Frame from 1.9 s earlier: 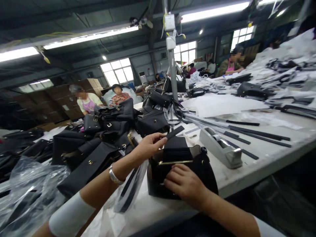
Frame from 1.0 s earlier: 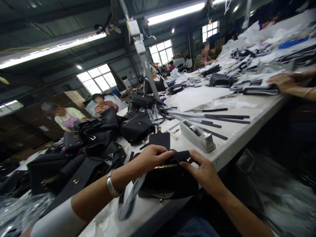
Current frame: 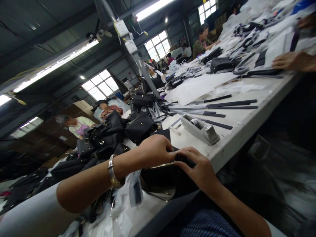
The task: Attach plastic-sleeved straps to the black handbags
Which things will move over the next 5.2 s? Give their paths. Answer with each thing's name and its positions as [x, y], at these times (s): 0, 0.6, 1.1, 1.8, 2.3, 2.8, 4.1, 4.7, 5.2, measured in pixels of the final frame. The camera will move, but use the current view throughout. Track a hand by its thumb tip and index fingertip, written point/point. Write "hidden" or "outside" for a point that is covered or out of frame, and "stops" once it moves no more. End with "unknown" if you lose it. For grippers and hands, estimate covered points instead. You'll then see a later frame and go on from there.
black handbag: [167, 172] [168, 172] [168, 173] [169, 172] [170, 171] [169, 170] [173, 169] [172, 169] [167, 168]
black strap in plastic sleeve: [134, 190] [140, 194] [137, 203] [184, 161] [187, 161] [173, 164] [167, 161] stops
white-handled screwdriver: [174, 130] [174, 130] [174, 130] [174, 130] [174, 130] [174, 130] [174, 130] [174, 130] [188, 138]
left hand: [175, 154]/[168, 159] [177, 156]/[172, 162] [178, 162]/[179, 151] [179, 166]/[178, 158] [177, 167]/[176, 158] [179, 169]/[178, 160] [180, 162]/[173, 160] [177, 164]/[174, 163] [178, 165]/[174, 164]
right hand: [177, 161]/[176, 153] [177, 160]/[175, 154] [181, 159]/[179, 156] [195, 157]/[197, 162] [206, 159]/[206, 161] [183, 164]/[183, 164] [182, 162]/[180, 162] [181, 145]/[180, 149] [169, 131]/[171, 128]

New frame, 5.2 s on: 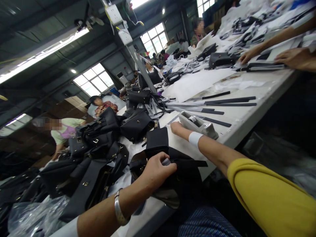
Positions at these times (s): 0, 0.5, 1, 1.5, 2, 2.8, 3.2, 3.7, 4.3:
black handbag: [165, 170] [164, 171] [162, 171] [161, 171] [161, 171] [160, 170] [159, 168] [158, 168] [162, 169]
black strap in plastic sleeve: [166, 162] [168, 164] [169, 165] [170, 171] [174, 177] [172, 181] [171, 181] [168, 179] [163, 171]
white-handled screwdriver: [187, 136] [218, 155] [205, 167] [203, 176] [204, 178] [203, 191] [200, 197] [194, 191] [211, 162]
left hand: [177, 166]/[173, 165] [178, 166]/[175, 166] [179, 168]/[176, 166] [180, 171]/[178, 169] [183, 178]/[181, 173] [181, 181]/[179, 173] [177, 179]/[178, 172] [173, 178]/[175, 172] [174, 170]/[173, 164]
right hand: [167, 129]/[168, 126] [199, 159]/[196, 163] [190, 169]/[189, 173] [193, 178]/[188, 177] [193, 179]/[192, 183] [197, 187]/[189, 185] [190, 186]/[184, 184] [183, 182]/[180, 181] [192, 163]/[192, 157]

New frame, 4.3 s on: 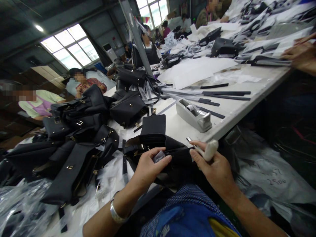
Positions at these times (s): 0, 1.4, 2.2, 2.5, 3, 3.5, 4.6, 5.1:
black handbag: [159, 155] [156, 149] [156, 153] [156, 153] [155, 152] [158, 154] [157, 159] [152, 164]
black strap in plastic sleeve: [159, 157] [162, 156] [166, 160] [168, 166] [167, 164] [144, 175] [138, 182] [164, 153]
white-handled screwdriver: [206, 150] [188, 148] [198, 172] [204, 170] [192, 175] [184, 125] hidden hidden
left hand: [171, 156]/[169, 150] [174, 158]/[170, 154] [176, 162]/[172, 156] [177, 166]/[175, 159] [176, 164]/[175, 159] [170, 149]/[169, 143] [164, 148]/[166, 140] [155, 153]/[163, 143]
right hand: [191, 151]/[189, 145] [180, 154]/[180, 148] [189, 171]/[182, 163] [186, 166]/[184, 165] [184, 171]/[178, 164] [182, 130]/[181, 122] [176, 147]/[175, 143] [160, 157]/[150, 154]

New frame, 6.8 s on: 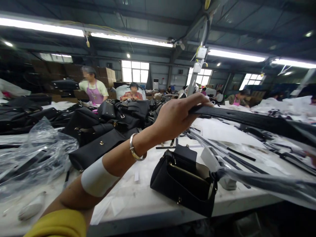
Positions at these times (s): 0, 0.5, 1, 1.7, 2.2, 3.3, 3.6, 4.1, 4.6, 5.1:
black handbag: [184, 182] [184, 184] [183, 184] [178, 178] [180, 185] [180, 177] stops
black strap in plastic sleeve: [267, 158] [267, 191] [267, 216] [214, 200] [213, 203] [208, 189] [209, 191] [205, 186] [206, 186] [208, 191]
left hand: [201, 109]/[208, 104] [170, 167]/[170, 167] [174, 154]/[174, 143] [176, 154]/[181, 151] [196, 172]/[198, 163] [193, 169]/[194, 163] [197, 172]/[199, 167] [195, 170]/[197, 167] stops

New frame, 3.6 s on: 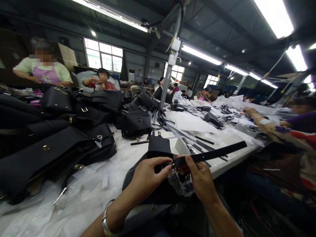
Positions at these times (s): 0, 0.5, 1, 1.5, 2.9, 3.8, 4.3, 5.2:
black handbag: [154, 178] [152, 177] [151, 178] [151, 178] [158, 178] [151, 182] [151, 181] [170, 184]
black strap in plastic sleeve: [182, 184] [178, 180] [179, 179] [180, 184] [189, 191] [176, 193] [180, 184] [187, 149]
left hand: [171, 166]/[173, 160] [168, 165]/[171, 161] [169, 166]/[170, 162] [169, 167]/[170, 159] [164, 177]/[166, 164] [163, 171]/[165, 161] [101, 167]/[99, 165] [156, 157]/[151, 156]
right hand: [185, 156]/[177, 156] [196, 156]/[191, 156] [198, 155]/[194, 155] [191, 159]/[186, 158] [266, 147]/[250, 143] [165, 177]/[166, 160] [167, 172]/[165, 163] [179, 150]/[170, 151]

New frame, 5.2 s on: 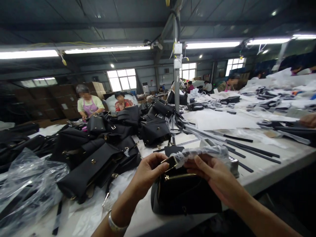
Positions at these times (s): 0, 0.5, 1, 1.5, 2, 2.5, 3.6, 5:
black handbag: [185, 190] [188, 197] [186, 193] [186, 195] [188, 189] [190, 194] [186, 184] [190, 192]
black strap in plastic sleeve: [202, 153] [180, 133] [182, 135] [178, 140] [175, 134] [176, 139] [168, 137] [196, 142]
left hand: [171, 163]/[168, 163] [171, 157]/[170, 157] [175, 161]/[172, 167] [177, 159]/[171, 156] [167, 159]/[168, 151] [163, 164]/[167, 161] [161, 139]/[162, 140] [173, 180]/[175, 178]
right hand: [193, 155]/[186, 157] [175, 138]/[171, 133] [176, 137]/[176, 142] [174, 144]/[173, 146] [165, 180]/[160, 169] [167, 186]/[166, 188] [197, 179]/[186, 177] [192, 191]/[193, 187]

